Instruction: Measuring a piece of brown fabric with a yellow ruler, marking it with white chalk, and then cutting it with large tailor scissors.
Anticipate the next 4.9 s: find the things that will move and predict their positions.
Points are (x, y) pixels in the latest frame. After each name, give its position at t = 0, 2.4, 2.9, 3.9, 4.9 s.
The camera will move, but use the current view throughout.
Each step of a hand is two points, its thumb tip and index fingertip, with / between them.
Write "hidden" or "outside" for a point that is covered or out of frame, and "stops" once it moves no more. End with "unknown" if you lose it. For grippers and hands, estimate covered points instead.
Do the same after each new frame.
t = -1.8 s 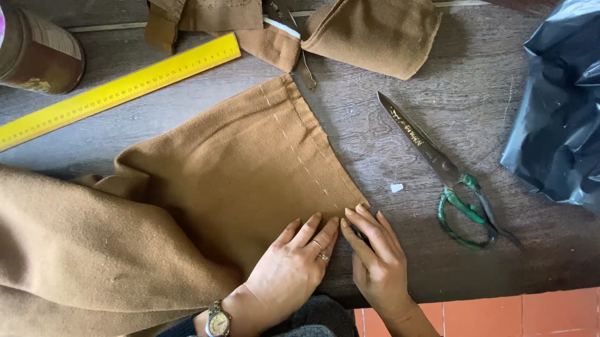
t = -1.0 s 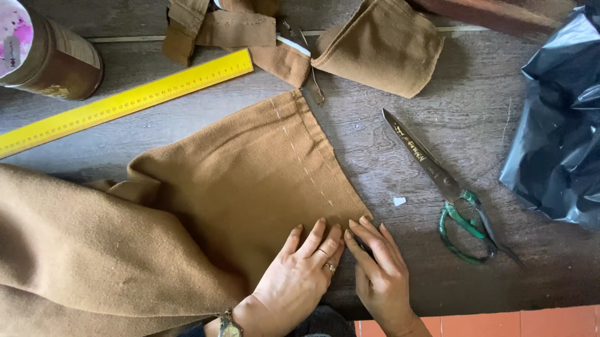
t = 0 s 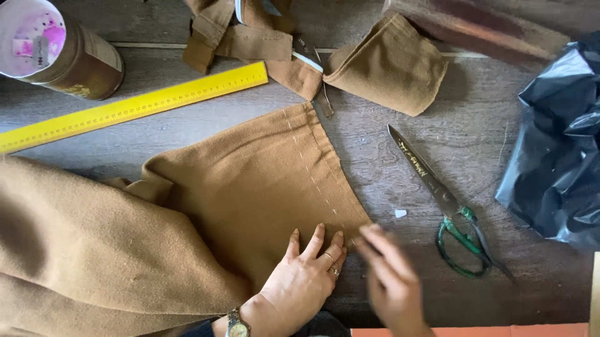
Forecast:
large tailor scissors with green handles: (449, 205) (416, 309) (413, 309) (413, 311) (400, 304)
right hand: (375, 258)/(357, 240) outside/(422, 330) (417, 336)/(416, 336) outside/(418, 310) (404, 331)/(400, 325)

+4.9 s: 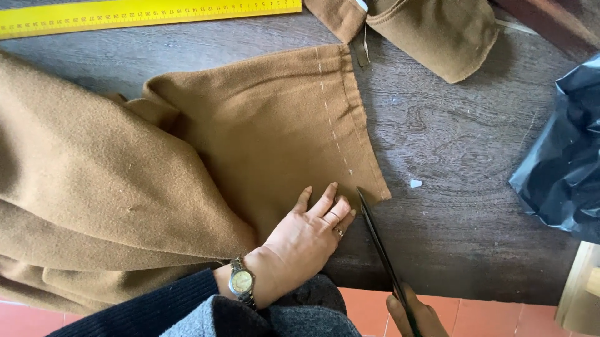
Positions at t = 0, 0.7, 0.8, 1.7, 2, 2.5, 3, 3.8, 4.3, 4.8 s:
large tailor scissors with green handles: (390, 271) (390, 269) (390, 269) (385, 250) (393, 256) (388, 253) (393, 264) (383, 251) stops
right hand: (390, 295)/(384, 290) (378, 325)/(389, 288) (387, 313)/(382, 289) (376, 310)/(386, 272) (386, 311)/(381, 266) (380, 271)/(387, 283) (380, 272)/(392, 291) (380, 263)/(383, 262) (378, 261)/(379, 272) (377, 258)/(377, 265)

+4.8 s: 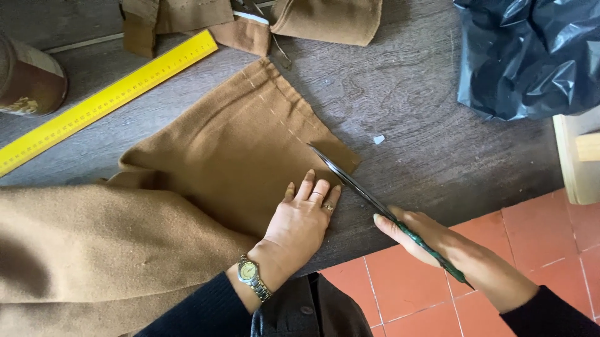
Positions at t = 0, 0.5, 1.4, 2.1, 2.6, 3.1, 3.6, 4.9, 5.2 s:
large tailor scissors with green handles: (381, 208) (375, 204) (366, 198) (361, 195) (362, 198) (358, 194) (347, 185) (336, 177) (337, 178)
left hand: (319, 218)/(337, 191) (319, 219)/(336, 190) (320, 219)/(336, 190) (293, 186)/(292, 160) (271, 126)/(243, 85) (268, 125)/(246, 86) unknown
right hand: (373, 217)/(382, 224) (367, 215)/(382, 216) (356, 201)/(373, 222) (354, 207)/(382, 220) (354, 207)/(384, 221) (354, 205)/(377, 221) (338, 193)/(359, 212) (324, 184)/(350, 202) (324, 184)/(349, 203)

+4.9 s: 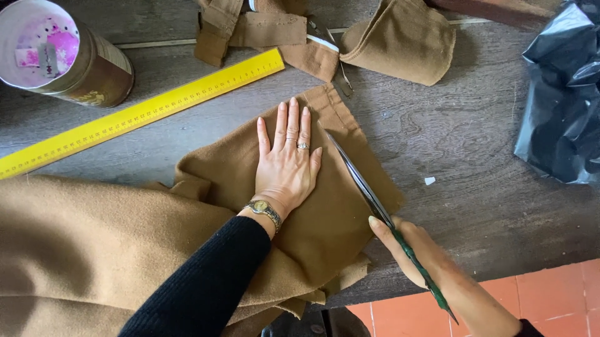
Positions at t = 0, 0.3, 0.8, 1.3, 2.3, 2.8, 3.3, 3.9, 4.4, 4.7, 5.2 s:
large tailor scissors with green handles: (384, 215) (384, 216) (373, 204) (373, 205) (359, 194) (351, 186) (353, 191) (359, 190) (354, 185) (346, 163) (336, 157)
large piece of brown fabric: (206, 222) (206, 222) (206, 222) (206, 222) (206, 222) (206, 222) (206, 222) (206, 222) (229, 223) stops
left hand: (322, 150)/(307, 109) (321, 150)/(308, 108) (322, 149)/(306, 108) (321, 149)/(306, 108) (319, 150)/(302, 110) (318, 152)/(302, 111) (294, 117)/(284, 92) (302, 98)/(298, 110) (297, 100)/(296, 115) (300, 105)/(293, 121) (301, 114)/(293, 130)
right hand: (372, 221)/(395, 244) (371, 221)/(393, 243) (360, 207)/(363, 227) (358, 208)/(378, 233) (345, 196)/(352, 208) (337, 189)/(351, 216) (337, 190)/(341, 211) (346, 197)/(359, 221) (353, 195)/(347, 192) (347, 175)/(340, 195) (333, 167)/(328, 181)

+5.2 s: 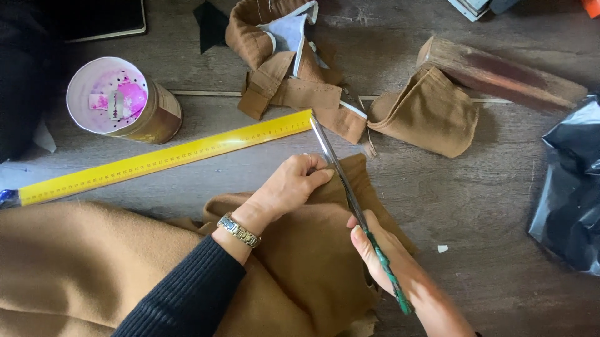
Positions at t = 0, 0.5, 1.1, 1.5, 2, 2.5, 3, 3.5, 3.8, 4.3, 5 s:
large tailor scissors with green handles: (360, 217) (361, 217) (366, 215) (502, 236) (516, 219) (517, 206) stops
large piece of brown fabric: (255, 262) (257, 262) (260, 262) (267, 276) (267, 276) (267, 276) (267, 276) (267, 276) (267, 276) (183, 325) (164, 308)
narrow brown hem strip: hidden hidden hidden (379, 210) (389, 221) (362, 43) stops
small white chalk piece: (442, 248) (442, 248) (442, 248) (442, 248) (442, 248) (442, 248) (442, 248) (455, 226) (469, 211) stops
left hand: (331, 172)/(323, 186) (332, 172)/(324, 186) (336, 176)/(320, 189) (320, 160)/(332, 142) (365, 185)/(373, 192) (345, 153)/(378, 103) (244, 313)/(253, 272) outside/(276, 285) (269, 329)/(274, 284) (210, 260)/(204, 262) (110, 208)/(81, 210)
right hand: (356, 228)/(349, 235) (355, 227)/(353, 240) (362, 226)/(358, 238) (480, 241)/(504, 244) (502, 242)/(532, 226) (507, 225)/(532, 205) (467, 232)/(469, 227) (458, 227)/(464, 229) (439, 241)/(437, 242) (408, 260)/(399, 260) (390, 252)/(388, 248)

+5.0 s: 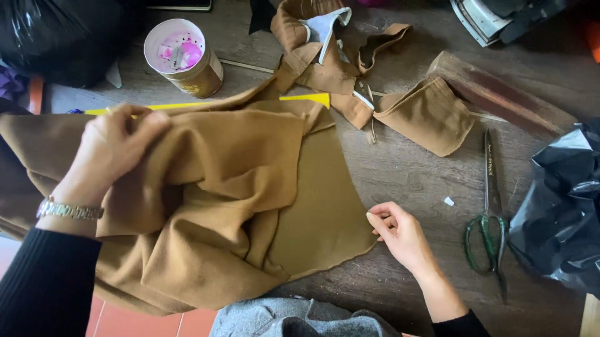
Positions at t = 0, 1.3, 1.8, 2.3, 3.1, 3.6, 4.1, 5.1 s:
large piece of brown fabric: (183, 201) (165, 218) (171, 222) (170, 223) (176, 212) (188, 215) (199, 210) (232, 208)
left hand: (163, 119)/(140, 121) (168, 227)/(164, 188) (171, 208)/(176, 202) (163, 205)/(174, 194) (194, 190)/(189, 166) (244, 210)/(231, 214) (327, 198)/(322, 186) (363, 197)/(363, 193)
right hand: (369, 216)/(369, 216) (312, 157)/(299, 157) (280, 159)/(275, 152) (296, 140)/(289, 137) (300, 175)/(304, 170) (388, 182)/(393, 184) (366, 214)/(374, 213) (384, 212)/(386, 197)

